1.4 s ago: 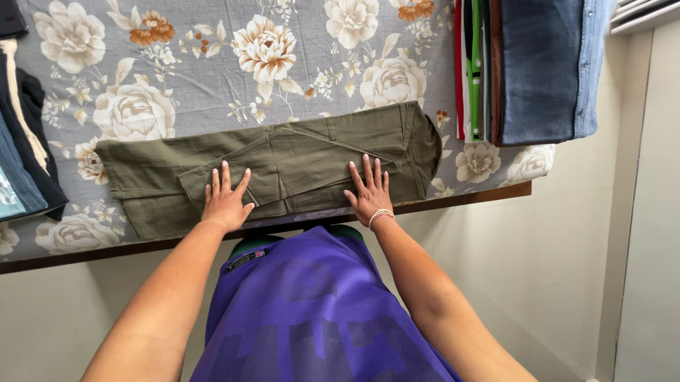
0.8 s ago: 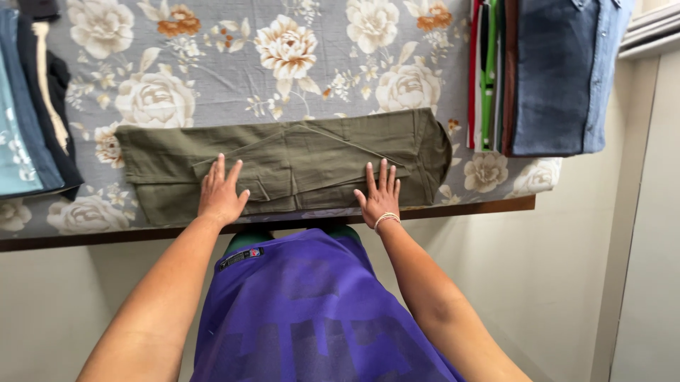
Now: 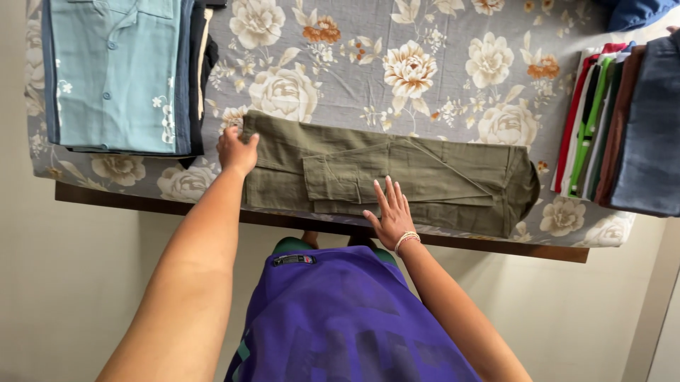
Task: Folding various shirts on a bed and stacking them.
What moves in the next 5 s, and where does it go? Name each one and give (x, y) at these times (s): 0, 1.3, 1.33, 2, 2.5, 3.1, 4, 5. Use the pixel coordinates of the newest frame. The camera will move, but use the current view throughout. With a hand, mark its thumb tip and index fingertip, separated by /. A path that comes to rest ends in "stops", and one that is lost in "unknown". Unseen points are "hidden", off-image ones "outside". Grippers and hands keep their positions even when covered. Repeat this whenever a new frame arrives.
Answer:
olive green button-up shirt: (385, 175) (387, 176) (387, 175) (385, 176) (383, 175) (384, 178) (476, 178) (469, 182)
left hand: (257, 137)/(235, 127) (261, 162)/(240, 159) (259, 162)/(239, 160) (254, 163)/(242, 172) (253, 165)/(248, 172) (267, 153)/(262, 150) (529, 197)/(517, 177) (441, 184)/(447, 159)
right hand: (366, 213)/(377, 181) (358, 215)/(370, 178) (358, 215)/(369, 178) (356, 215)/(369, 180) (357, 216)/(368, 181) (355, 210)/(371, 178) (509, 217)/(519, 176) (531, 194)/(523, 193)

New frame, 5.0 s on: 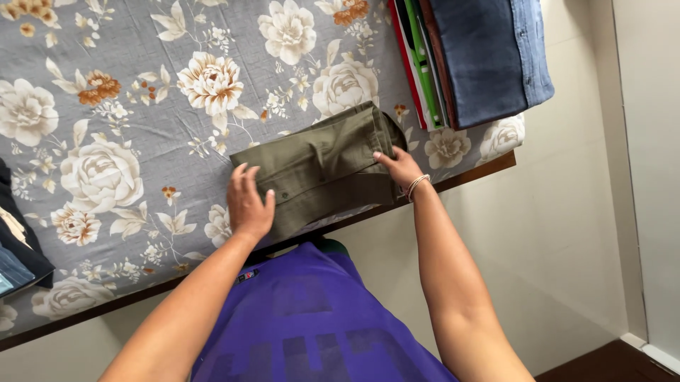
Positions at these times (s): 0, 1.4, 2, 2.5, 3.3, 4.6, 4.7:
olive green button-up shirt: (319, 170) (314, 170) (320, 167) (319, 165) (319, 168) (298, 162) (284, 164)
left hand: (273, 193)/(259, 170) (263, 189)/(247, 187) (263, 188)/(246, 188) (264, 189)/(247, 185) (270, 195)/(249, 188) (336, 272)/(354, 222) (322, 307)/(338, 265)
right hand: (375, 154)/(375, 153) (368, 118)/(376, 116) (384, 177)/(393, 178) (383, 177)/(390, 175) (348, 179)/(352, 155) (304, 139)/(310, 130) (293, 138)/(298, 129)

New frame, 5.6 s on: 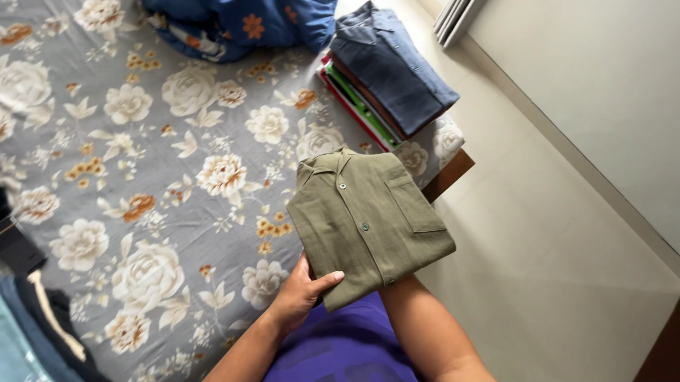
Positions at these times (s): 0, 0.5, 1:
olive green button-up shirt: (367, 223) (397, 93) (396, 55)
left hand: (340, 273)/(331, 240) (404, 139)/(384, 116) (400, 112)/(393, 115)
right hand: (379, 182)/(363, 172) (428, 86)/(406, 84) (461, 77)/(435, 85)

